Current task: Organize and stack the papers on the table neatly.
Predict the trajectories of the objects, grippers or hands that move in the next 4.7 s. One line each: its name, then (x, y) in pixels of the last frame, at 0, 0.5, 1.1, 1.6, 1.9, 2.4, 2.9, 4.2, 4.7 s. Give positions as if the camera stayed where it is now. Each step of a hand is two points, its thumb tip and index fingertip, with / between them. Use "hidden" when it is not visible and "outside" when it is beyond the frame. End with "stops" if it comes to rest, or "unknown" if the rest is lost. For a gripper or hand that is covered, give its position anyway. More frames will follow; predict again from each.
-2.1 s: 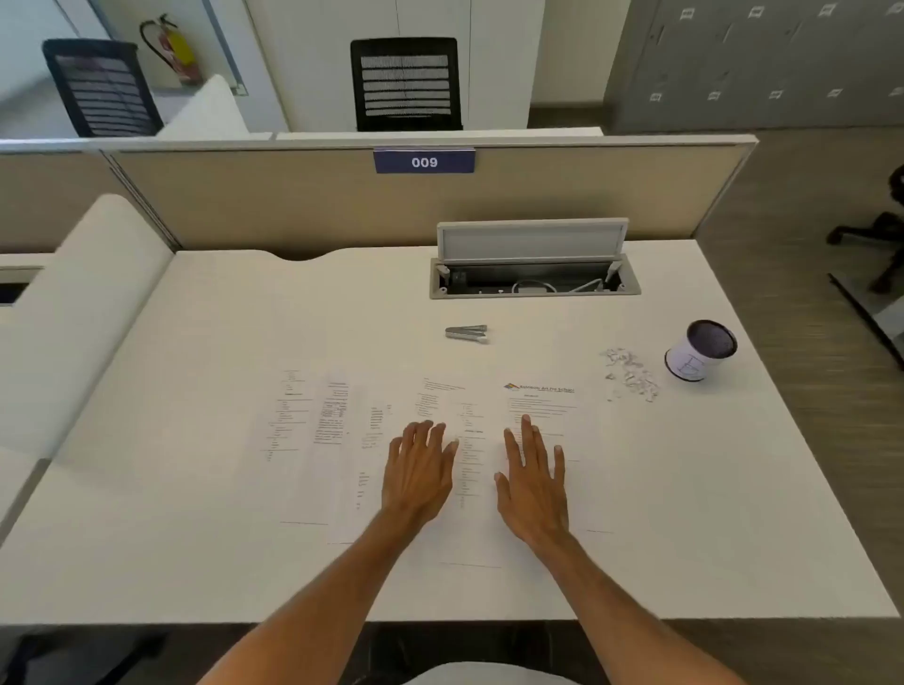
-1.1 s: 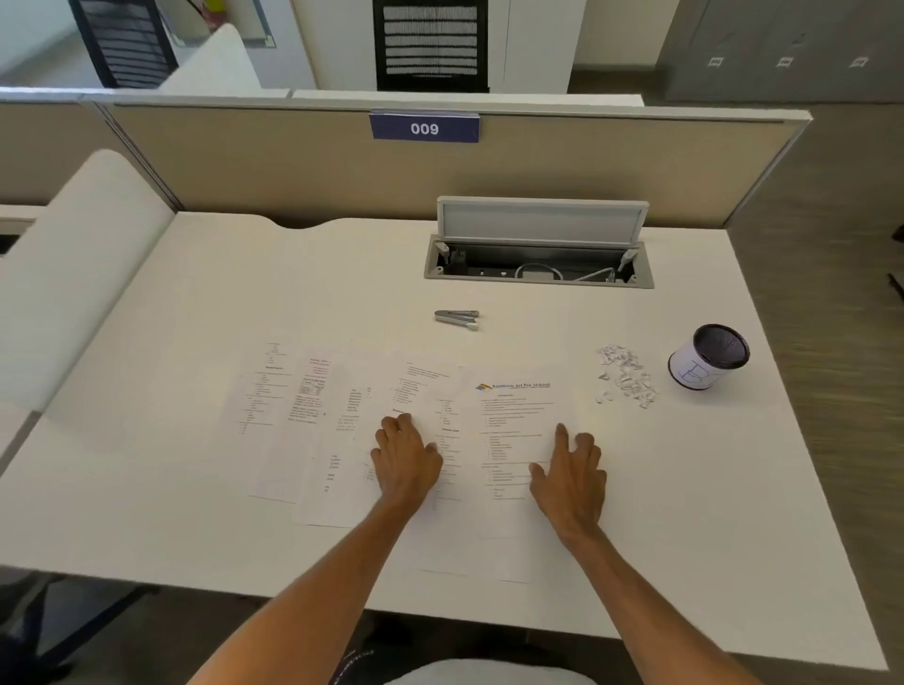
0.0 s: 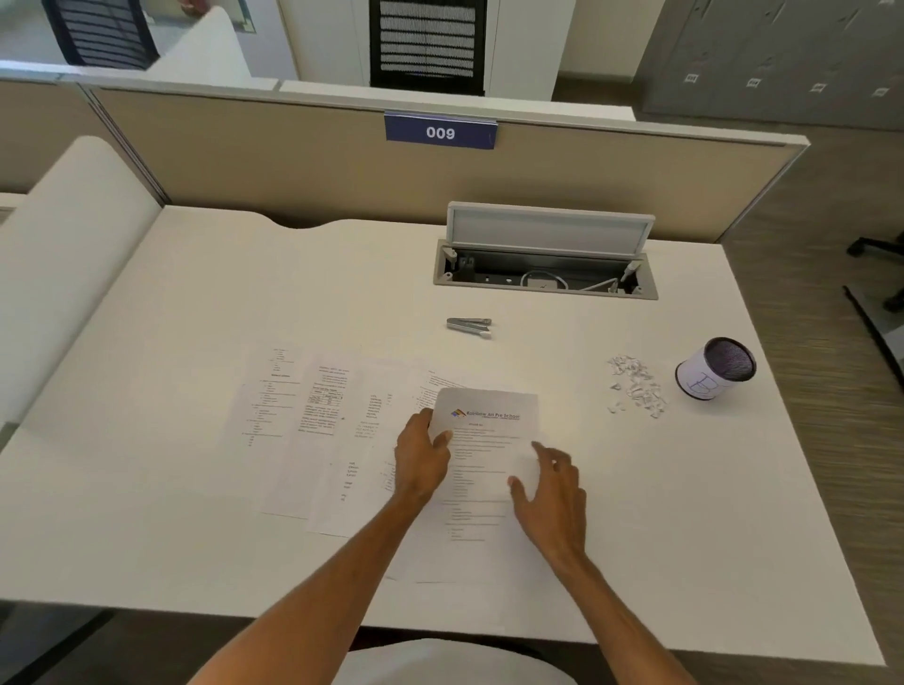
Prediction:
stack of printed white papers: (480, 483) (467, 457) (466, 460) (447, 457) (427, 452) (411, 455) (399, 458) (366, 443) (310, 422)
left hand: (445, 432)/(441, 420) (434, 404)/(425, 395) (398, 436)/(384, 408) (406, 423)/(383, 410) (376, 416)/(367, 422) (360, 424)/(346, 415) (348, 421)/(350, 417) (312, 398)/(314, 401) (257, 379)/(262, 384)
right hand: (513, 481)/(535, 447) (527, 445)/(530, 472) (517, 459)/(517, 467) (489, 461)/(503, 455) (479, 456)/(482, 450) (457, 464)/(468, 450) (450, 462)/(459, 442) (398, 462)/(412, 430) (346, 446)/(358, 407)

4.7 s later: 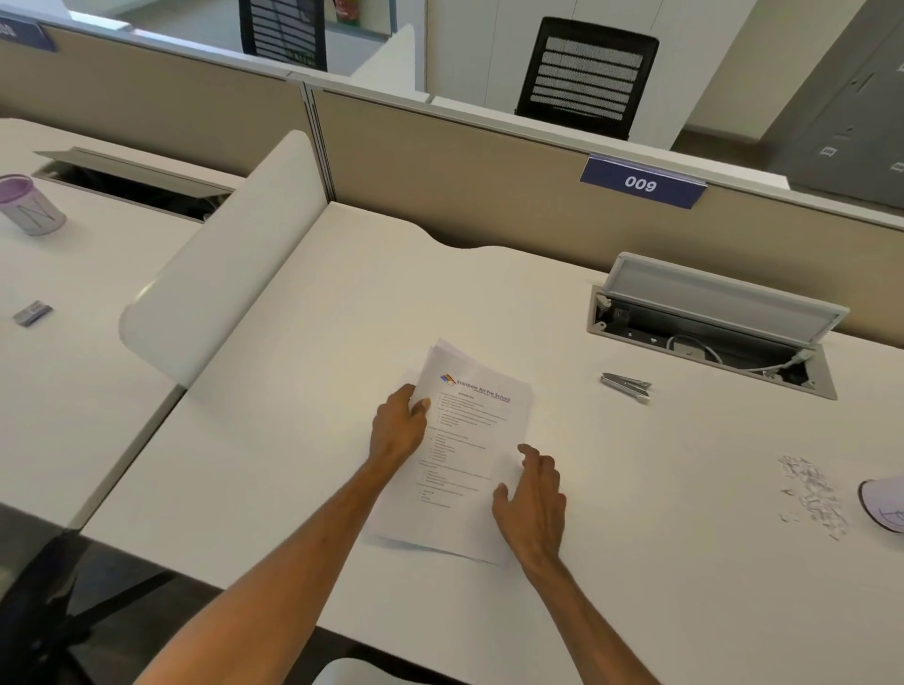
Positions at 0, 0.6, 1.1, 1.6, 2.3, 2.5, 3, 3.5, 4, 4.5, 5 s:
stack of printed white papers: (455, 452) (434, 452) (437, 455) (431, 448) (464, 451) (499, 457) (574, 468) (644, 435) (642, 453) (631, 445) (628, 450)
left hand: (422, 400)/(422, 404) (405, 418)/(397, 393) (413, 433)/(399, 402) (415, 416)/(393, 395) (438, 415)/(436, 405) (468, 422)/(469, 410) (534, 435)/(531, 422) (605, 421)/(588, 386) (597, 443)/(590, 416) (587, 449)/(580, 429) (580, 412)/(595, 397)
right hand: (501, 492)/(519, 452) (466, 491)/(488, 446) (469, 493)/(490, 448) (470, 490)/(492, 446) (520, 461)/(555, 432) (550, 454)/(559, 440) (620, 470)/(624, 449) (683, 455)/(682, 446) (656, 488)/(667, 467) (650, 494)/(652, 490) (702, 473)/(690, 459)

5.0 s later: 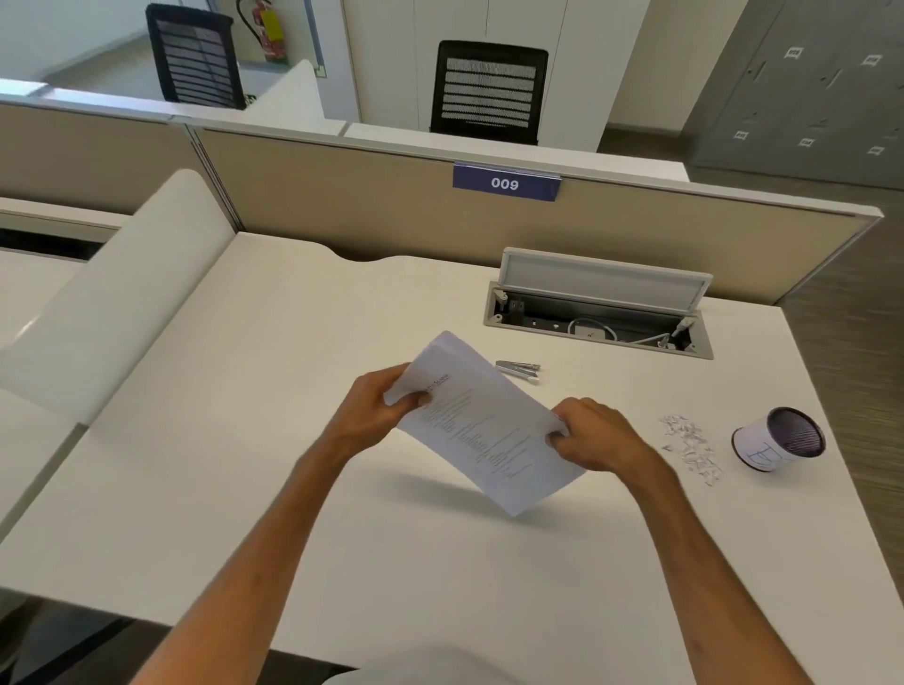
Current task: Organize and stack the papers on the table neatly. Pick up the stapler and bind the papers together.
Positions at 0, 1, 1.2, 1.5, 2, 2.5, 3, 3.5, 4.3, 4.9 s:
stack of printed white papers: (480, 424) (490, 441) (488, 444) (488, 445) (488, 454) (491, 475) (478, 472) (461, 467) (466, 464) (470, 466)
small silver stapler: (518, 371) (518, 371) (518, 371) (518, 371) (518, 371) (518, 371) (518, 371) (518, 371) (520, 368) (524, 343)
left hand: (427, 394)/(436, 379) (422, 435)/(426, 428) (422, 441)/(425, 433) (419, 448)/(423, 444) (419, 435)/(419, 438) (420, 398)/(424, 393) (436, 419)/(446, 415) (438, 415)/(444, 420) (445, 413)/(451, 420) (450, 415)/(460, 421)
right hand: (552, 436)/(548, 426) (550, 454)/(554, 434) (541, 466)/(545, 441) (540, 464)/(543, 438) (562, 423)/(555, 418) (517, 446)/(514, 442) (510, 462)/(508, 450) (540, 426)/(537, 422) (537, 381)/(533, 372) (517, 360)/(508, 352)

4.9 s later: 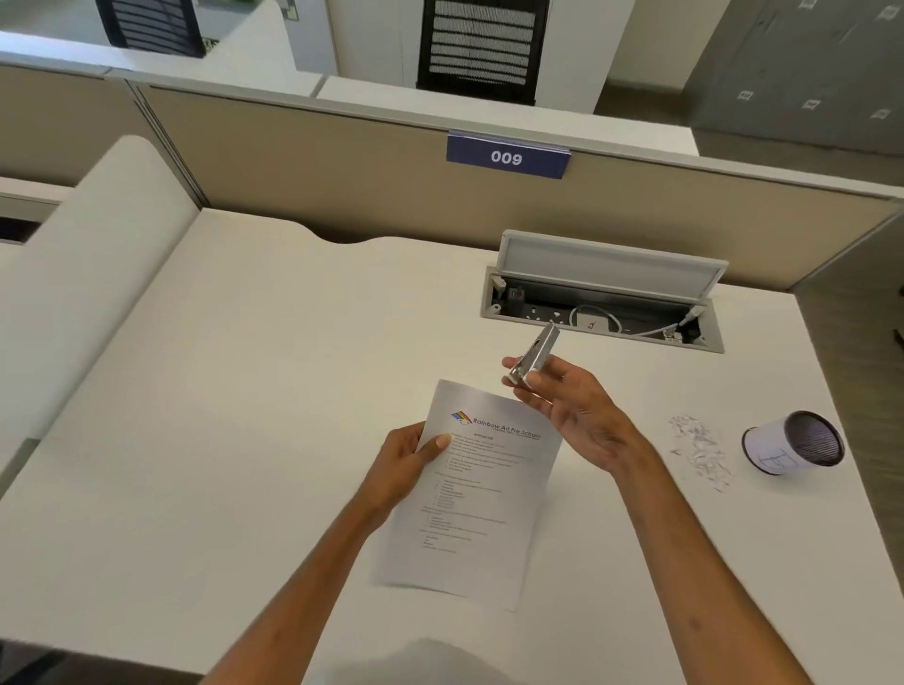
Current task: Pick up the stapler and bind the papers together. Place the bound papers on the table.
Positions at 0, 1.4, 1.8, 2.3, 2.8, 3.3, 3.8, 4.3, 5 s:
stack of printed white papers: (472, 490) (487, 508) (485, 504) (481, 507) (486, 504) (474, 498) (466, 495) (467, 494) (485, 492)
small silver stapler: (534, 354) (498, 383) (499, 380) (496, 386) (502, 369) (529, 372) stops
left hand: (449, 434)/(460, 438) (472, 444)/(485, 445) (469, 439)/(482, 441) (466, 442)/(480, 445) (463, 445)/(475, 444) (447, 442)/(457, 446) (441, 437)/(449, 440) (443, 436)/(452, 440) (459, 429)/(470, 426)
right hand: (526, 375)/(515, 363) (480, 415)/(483, 394) (478, 412)/(481, 392) (476, 418)/(482, 401) (482, 400)/(486, 382) (534, 396)/(540, 378) (545, 378)/(541, 364) (548, 369)/(550, 345) (468, 421)/(477, 417)

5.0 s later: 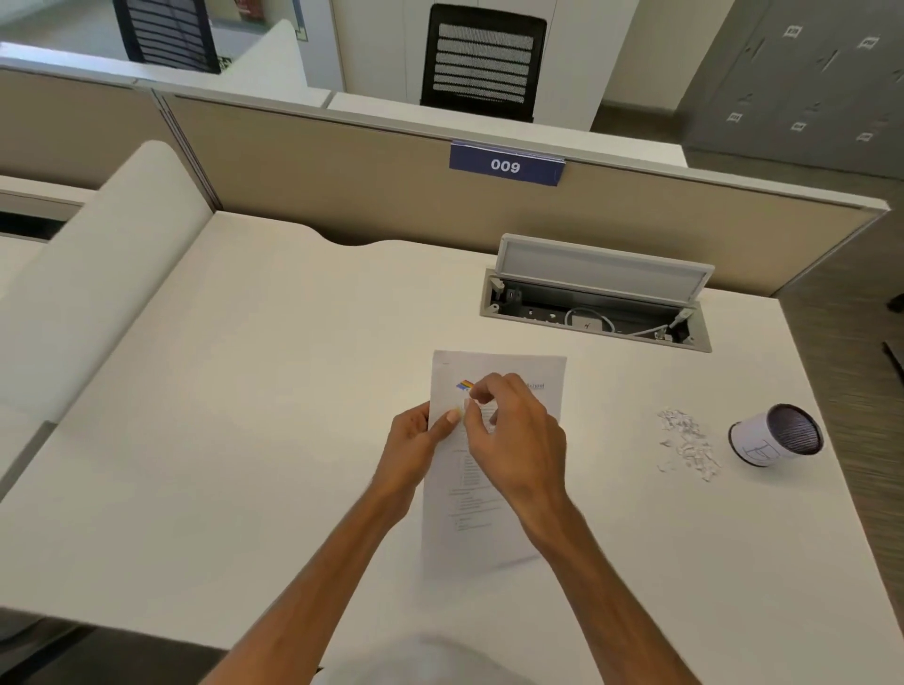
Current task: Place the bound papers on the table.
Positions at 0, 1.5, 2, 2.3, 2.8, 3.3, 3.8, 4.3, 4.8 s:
stack of printed white papers: (483, 466) (469, 431) (511, 396) (496, 439) (478, 415) (442, 425) (411, 353) (422, 317) (422, 311)
left hand: (459, 407)/(470, 406) (402, 378)/(417, 367) (514, 458)/(486, 382) (494, 437)/(484, 382) (438, 422)/(435, 389) (394, 407)/(395, 393) (371, 337)/(363, 324) (374, 308)/(375, 296) (375, 303)/(373, 286)
right hand: (468, 397)/(476, 394) (533, 373)/(521, 363) (539, 358)/(533, 353) (491, 365)/(501, 346) (556, 391)/(570, 377) (496, 424)/(498, 413) (456, 361)/(457, 356) (465, 326)/(469, 321) (458, 317)/(470, 318)

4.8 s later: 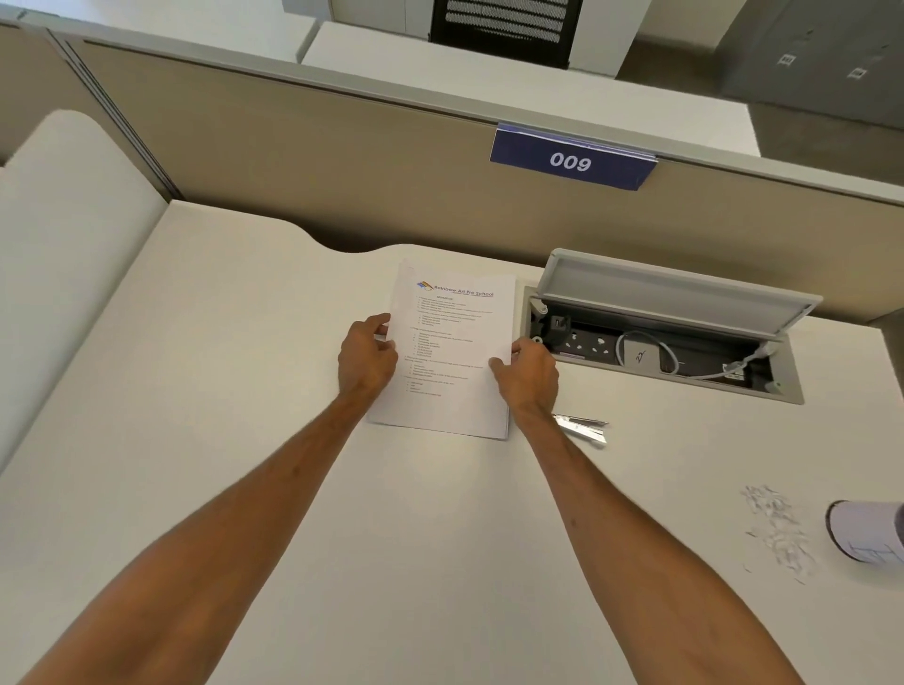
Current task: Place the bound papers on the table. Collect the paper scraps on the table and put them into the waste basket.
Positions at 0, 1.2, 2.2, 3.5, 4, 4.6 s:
pile of white paper scraps: (780, 531) (780, 531) (780, 531) (772, 533) (786, 532) (834, 537)
left hand: (386, 342)/(383, 317) (399, 425)/(428, 399) (707, 581)/(740, 569) (763, 533)/(772, 520) (785, 518)/(783, 518) (822, 516)/(824, 505)
right hand: (494, 361)/(509, 362) (495, 444)/(497, 415) (781, 622)/(772, 590) (778, 553)/(790, 540) (807, 556)/(816, 558) (876, 558)/(886, 562)

